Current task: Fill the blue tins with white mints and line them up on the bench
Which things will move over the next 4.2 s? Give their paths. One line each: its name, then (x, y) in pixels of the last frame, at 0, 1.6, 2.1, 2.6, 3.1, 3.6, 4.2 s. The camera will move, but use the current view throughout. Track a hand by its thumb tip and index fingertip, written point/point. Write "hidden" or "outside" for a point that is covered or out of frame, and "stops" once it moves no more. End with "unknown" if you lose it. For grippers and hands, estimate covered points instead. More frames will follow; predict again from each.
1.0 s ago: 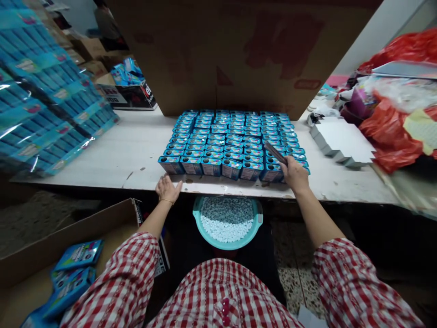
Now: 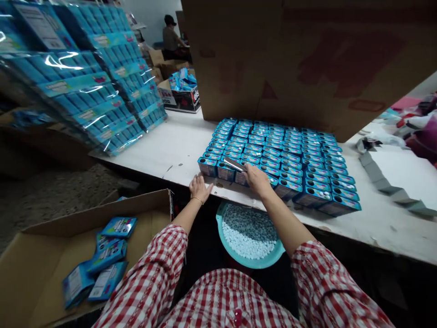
metal scoop: (234, 165) (258, 222) (256, 226) (248, 228) (250, 223) (249, 223) (243, 229)
blue mint tin: (108, 254) (196, 245) (219, 233) (215, 226) (230, 220) (238, 223) (222, 216)
left hand: (211, 184)/(201, 175) (186, 244)/(191, 236) (219, 233)/(216, 226) (216, 231)/(212, 221) (233, 227)/(232, 216) (236, 229)/(239, 219) (224, 223)/(220, 213)
right hand: (242, 172)/(243, 168) (267, 232)/(265, 227) (263, 233)/(260, 232) (243, 230)/(242, 231) (261, 233)/(255, 227) (255, 227)/(256, 227) (246, 234)/(243, 230)

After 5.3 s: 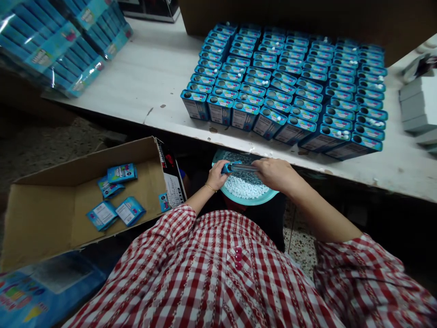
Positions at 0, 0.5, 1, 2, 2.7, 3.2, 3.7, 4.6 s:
metal scoop: (244, 168) (240, 177) (248, 169) (244, 177) (247, 171) (248, 167) (259, 170) (248, 169)
blue mint tin: (231, 168) (217, 161) (227, 164) (221, 166) (231, 167) (226, 168) (166, 114) (167, 106)
left hand: (229, 172)/(230, 164) (218, 167)/(212, 159) (226, 169)/(225, 160) (220, 172)/(217, 163) (230, 173)/(229, 163) (227, 174)/(225, 165) (169, 115)/(160, 106) (171, 203)/(172, 194)
right hand: (257, 172)/(255, 168) (240, 182)/(237, 177) (257, 177)/(252, 171) (247, 180)/(246, 178) (258, 178)/(252, 172) (260, 173)/(257, 167) (268, 181)/(267, 174) (255, 178)/(257, 172)

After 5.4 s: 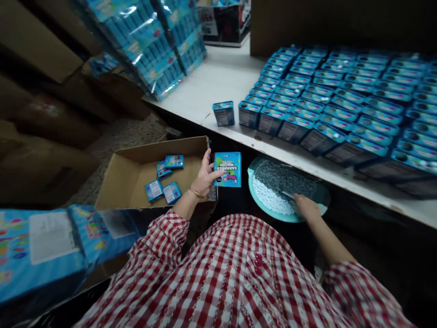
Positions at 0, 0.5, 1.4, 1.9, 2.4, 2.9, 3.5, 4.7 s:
metal scoop: (289, 195) (271, 186) (288, 185) (292, 185) (276, 188) (291, 182) (284, 178) (276, 187)
blue mint tin: (227, 169) (247, 211) (282, 183) (282, 180) (267, 167) (271, 171) (274, 175) (260, 172)
left hand: (223, 171)/(217, 151) (234, 221)/(241, 204) (270, 187)/(272, 178) (269, 184)/(271, 175) (258, 176)/(253, 167) (261, 179)/(261, 169) (264, 181)/(266, 172) (257, 179)/(253, 170)
right hand: (295, 201)/(291, 198) (273, 191)/(270, 188) (300, 192)/(297, 188) (305, 193)/(301, 188) (272, 192)/(273, 189) (300, 193)/(294, 185) (293, 185)/(292, 183) (277, 193)/(272, 190)

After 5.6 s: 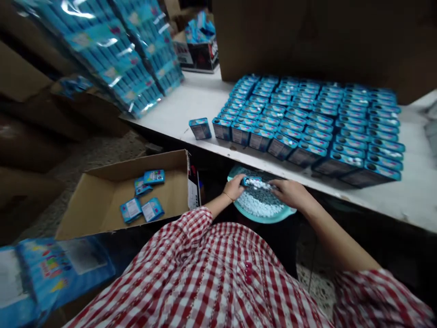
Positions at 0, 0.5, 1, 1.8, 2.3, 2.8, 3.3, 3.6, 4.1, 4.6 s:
metal scoop: (262, 185) (268, 182) (254, 194) (258, 185) (271, 190) (256, 200) (258, 188) (259, 184) (275, 193) (267, 202)
blue mint tin: (250, 182) (244, 180) (232, 177) (248, 183) (245, 183) (238, 180) (244, 184) (244, 185) (223, 162) (200, 134)
left hand: (245, 187)/(247, 177) (241, 187)/(241, 177) (232, 182)/(228, 174) (244, 188)/(245, 178) (240, 187)/(242, 178) (231, 185)/(234, 176) (238, 188)/(240, 179) (235, 189)/(241, 180) (220, 168)/(218, 159) (200, 139)/(188, 125)
right hand: (272, 189)/(268, 185) (281, 192)/(279, 188) (253, 195)/(250, 194) (266, 190)/(265, 186) (282, 197)/(280, 193) (263, 203)/(261, 200) (268, 197)/(264, 191) (269, 192)/(267, 186) (283, 199)/(281, 193) (275, 208)/(272, 204)

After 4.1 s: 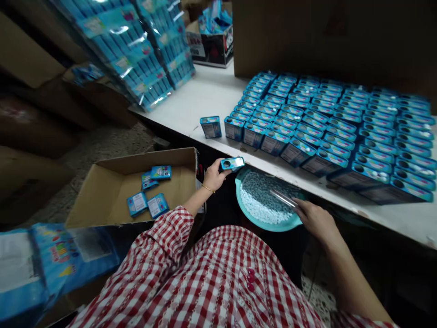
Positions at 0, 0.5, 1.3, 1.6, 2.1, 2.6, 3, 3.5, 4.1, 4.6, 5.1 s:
metal scoop: (284, 200) (274, 208) (269, 200) (264, 198) (281, 200) (260, 197) (274, 190) (274, 191) (278, 188) (259, 198) (269, 189)
blue mint tin: (232, 164) (210, 132) (211, 124) stops
blue mint tin: (161, 171) (161, 171) (159, 171) (162, 174) (187, 176) (231, 196) (245, 180) (257, 187) (253, 185) (244, 181) (252, 185)
left hand: (229, 169)/(226, 160) (209, 137)/(197, 122) (154, 161)/(154, 154) (168, 180)/(169, 166) (182, 174)/(190, 169) (234, 195)/(232, 187) (247, 190)/(244, 179) (257, 194)/(260, 183) (253, 191)/(255, 181) (244, 188)/(242, 178) (252, 191)/(254, 181)
right hand: (293, 207)/(290, 200) (283, 215)/(279, 210) (276, 208)/(278, 204) (271, 207)/(272, 203) (283, 207)/(279, 204) (257, 199)/(254, 198) (282, 201)/(277, 194) (284, 198)/(279, 195) (289, 196)/(287, 192) (257, 202)/(257, 197) (280, 199)/(275, 192)

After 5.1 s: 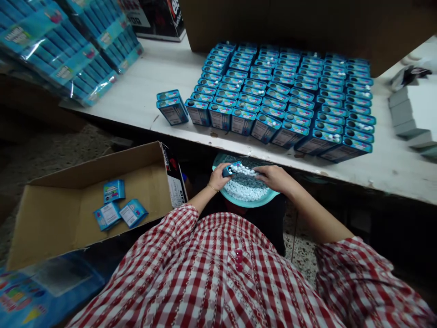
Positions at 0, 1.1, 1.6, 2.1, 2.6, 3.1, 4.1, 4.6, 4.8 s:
metal scoop: (247, 170) (241, 181) (249, 173) (243, 168) (254, 178) (238, 180) (247, 169) (258, 171) (259, 171)
blue mint tin: (231, 169) (221, 166) (227, 168) (231, 171) (226, 169) (218, 164) (228, 171) (225, 170) (220, 163)
left hand: (232, 175)/(231, 165) (225, 173)/(220, 164) (228, 174)/(226, 164) (231, 176)/(232, 167) (227, 174)/(225, 166) (222, 171)/(217, 162) (228, 176)/(229, 167) (224, 174)/(225, 165) (221, 169)/(218, 159)
right hand: (257, 177)/(252, 172) (237, 187)/(238, 182) (257, 181)/(251, 174) (249, 173)/(249, 172) (261, 183)/(259, 180) (245, 185)/(242, 181) (255, 174)/(253, 170) (268, 177)/(265, 172) (267, 178)/(265, 173)

